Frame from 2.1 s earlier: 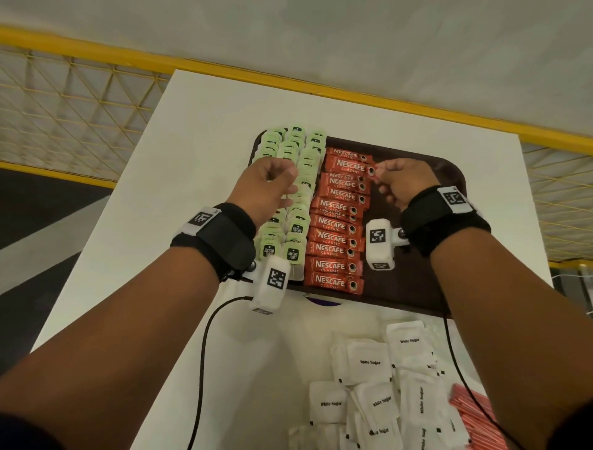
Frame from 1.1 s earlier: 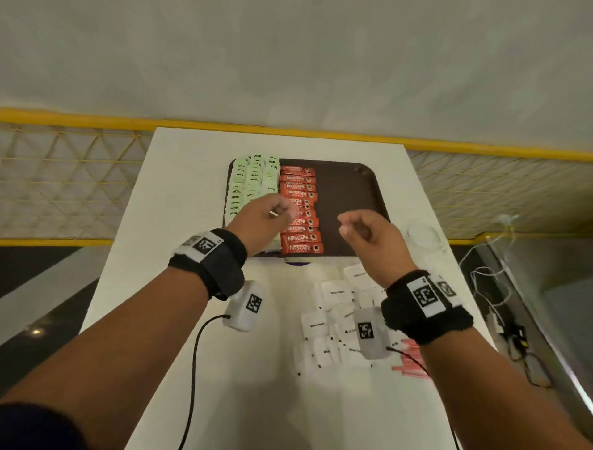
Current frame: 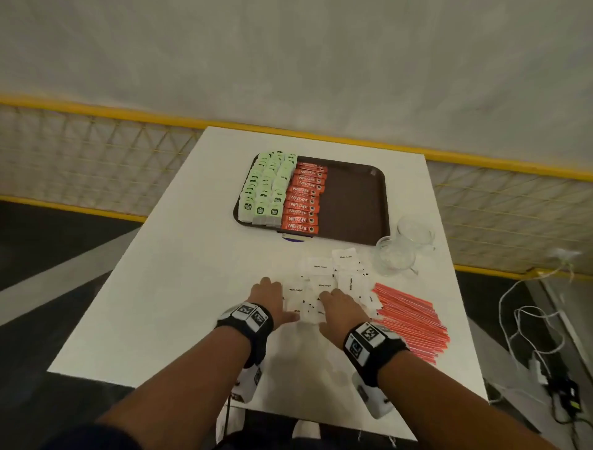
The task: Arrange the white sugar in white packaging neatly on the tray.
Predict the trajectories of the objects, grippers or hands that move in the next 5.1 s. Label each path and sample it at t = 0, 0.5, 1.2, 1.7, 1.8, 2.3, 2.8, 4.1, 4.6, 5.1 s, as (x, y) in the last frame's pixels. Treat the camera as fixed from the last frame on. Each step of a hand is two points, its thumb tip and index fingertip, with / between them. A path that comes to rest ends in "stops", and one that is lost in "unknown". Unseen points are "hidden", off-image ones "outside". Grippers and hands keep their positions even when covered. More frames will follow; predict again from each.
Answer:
bunch of white sugar packets: (298, 304) (298, 307) (282, 298) (295, 242) (298, 235) (299, 203) (311, 172) (309, 167) (300, 170) (307, 167)
left hand: (300, 314)/(278, 291) (300, 317)/(280, 304) (271, 305)/(271, 305) (286, 253)/(292, 228) (290, 247)/(297, 221) (303, 201)/(305, 188) (313, 169)/(310, 159) (311, 163)/(309, 155) (305, 161)/(302, 156) (311, 165)/(308, 152)
right hand: (322, 319)/(320, 299) (329, 312)/(325, 305) (328, 301)/(328, 306) (311, 238)/(306, 238) (316, 229)/(309, 229) (308, 205)/(303, 202) (325, 168)/(328, 169) (325, 160)/(325, 160) (346, 170)/(346, 173) (317, 165)/(321, 170)

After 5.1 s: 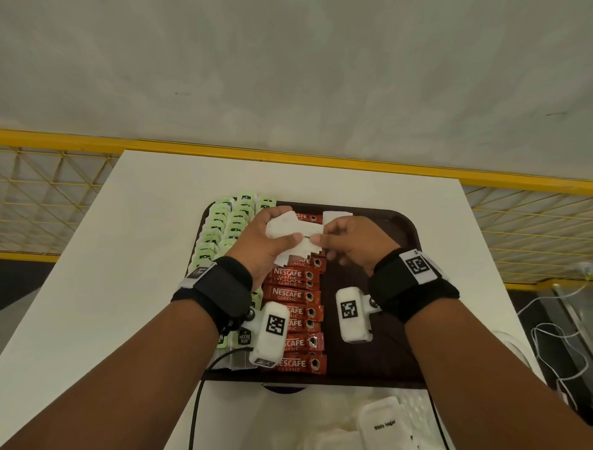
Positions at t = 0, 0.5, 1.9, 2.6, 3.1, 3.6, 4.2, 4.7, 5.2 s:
bunch of white sugar packets: (294, 235) (287, 241) (303, 252) (303, 256) (295, 272) (303, 274) (344, 251) (339, 246) (339, 246)
left hand: (302, 237)/(293, 211) (287, 247)/(289, 217) (303, 253)/(302, 237) (302, 257)/(303, 244) (296, 258)/(309, 249) (308, 268)/(298, 262) (302, 246)/(298, 248) (300, 270)/(298, 271) outside
right hand: (312, 236)/(318, 240) (355, 234)/(356, 236) (329, 234)/(333, 239) (355, 243)/(361, 248) (355, 255)/(356, 252) (343, 245)/(353, 249) (362, 263)/(362, 261) (359, 253)/(366, 270) outside

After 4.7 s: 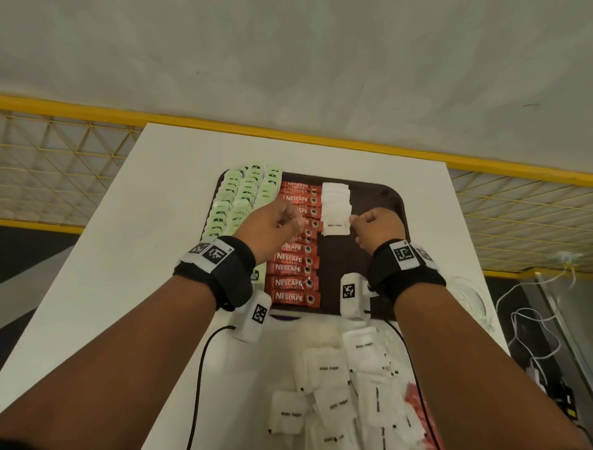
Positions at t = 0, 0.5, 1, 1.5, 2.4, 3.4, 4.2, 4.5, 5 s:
bunch of white sugar packets: (288, 412) (288, 412) (288, 412) (283, 424) (283, 433) (296, 420) (328, 281) (319, 250) (290, 226)
left hand: (302, 218)/(300, 220) (297, 366)/(292, 352) (288, 430)/(273, 387) (280, 447)/(268, 409) outside/(275, 433) (295, 437)/(292, 417) (326, 286)/(322, 260) (314, 249)/(308, 227) (287, 223)/(282, 210)
right hand: (351, 213)/(357, 226) (354, 376)/(359, 375) (384, 431)/(406, 418) (379, 446)/(402, 417) (358, 443)/(385, 417) outside/(400, 422) (333, 284)/(349, 280) (329, 252)/(339, 226) (351, 229)/(353, 233)

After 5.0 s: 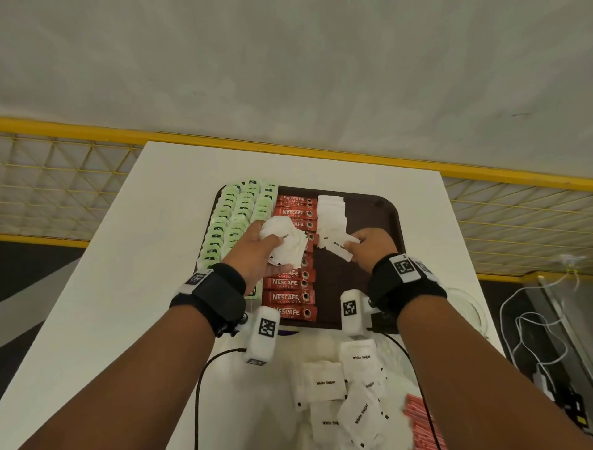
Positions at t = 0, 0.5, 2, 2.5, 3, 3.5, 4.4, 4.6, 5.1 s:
bunch of white sugar packets: (285, 241) (284, 246) (295, 249) (285, 251) (296, 255) (300, 252) (296, 254) (298, 252) (296, 257)
left hand: (282, 239)/(278, 226) (288, 246)/(278, 231) (299, 256)/(289, 234) (283, 259)/(277, 241) (302, 262)/(290, 239) (305, 260)/(292, 236) (300, 261)/(286, 239) (297, 258)/(287, 238) (294, 263)/(289, 243)
right hand: (346, 242)/(348, 246) (335, 234)/(348, 229) (323, 248)/(326, 246) (337, 259)/(340, 262) (310, 251)/(316, 247) (327, 251)/(326, 252) (323, 245)/(329, 253) (329, 254)/(331, 258) (339, 255)/(348, 259)

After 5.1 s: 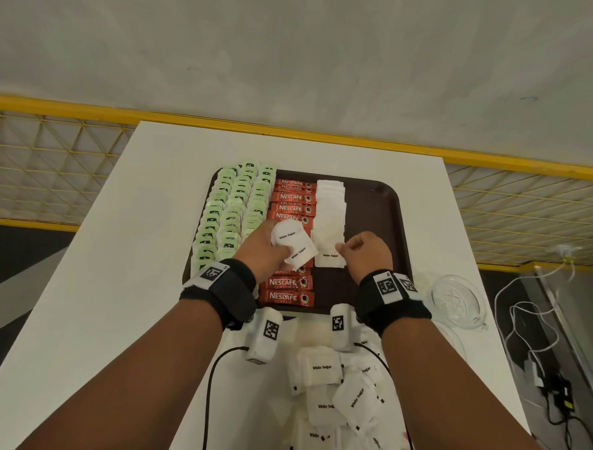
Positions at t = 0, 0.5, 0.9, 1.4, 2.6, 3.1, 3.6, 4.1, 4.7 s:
bunch of white sugar packets: (294, 242) (286, 230) (307, 250) (328, 249) (326, 235) stops
bunch of white sugar packets: hidden hidden hidden hidden (320, 415) (319, 415) (308, 405) (291, 341) (287, 269)
left hand: (291, 248)/(287, 227) (282, 231)/(280, 223) (302, 257)/(298, 248) (304, 252)/(302, 250) (310, 434)/(281, 422) (302, 444)/(290, 442) (265, 421)/(266, 413) (286, 349)/(274, 326) (281, 276)/(265, 260)
right hand: (337, 241)/(347, 245) (344, 260)/(346, 258) (344, 252)/(349, 263) (340, 267)/(345, 268) (352, 403)/(368, 380) (348, 420)/(363, 398) (345, 413)/(351, 396) (303, 356)/(312, 342) (339, 276)/(342, 275)

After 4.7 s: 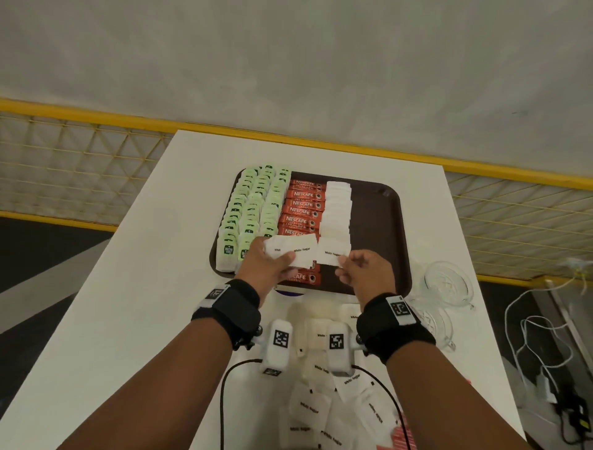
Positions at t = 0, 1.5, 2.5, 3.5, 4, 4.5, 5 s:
bunch of white sugar packets: (298, 250) (302, 252) (314, 266) (331, 276) (336, 269) stops
left hand: (294, 254)/(280, 241) (301, 257)/(291, 242) (318, 270)/(309, 257) (315, 269)/(314, 267) (303, 300)/(301, 298) (325, 341)/(310, 312) (319, 349)/(306, 327)
right hand: (343, 257)/(346, 257) (340, 249)/(348, 259) (329, 262)/(334, 262) (345, 273)/(348, 271) (356, 280)/(358, 272) (359, 329)/(349, 304) (349, 337)/(353, 320)

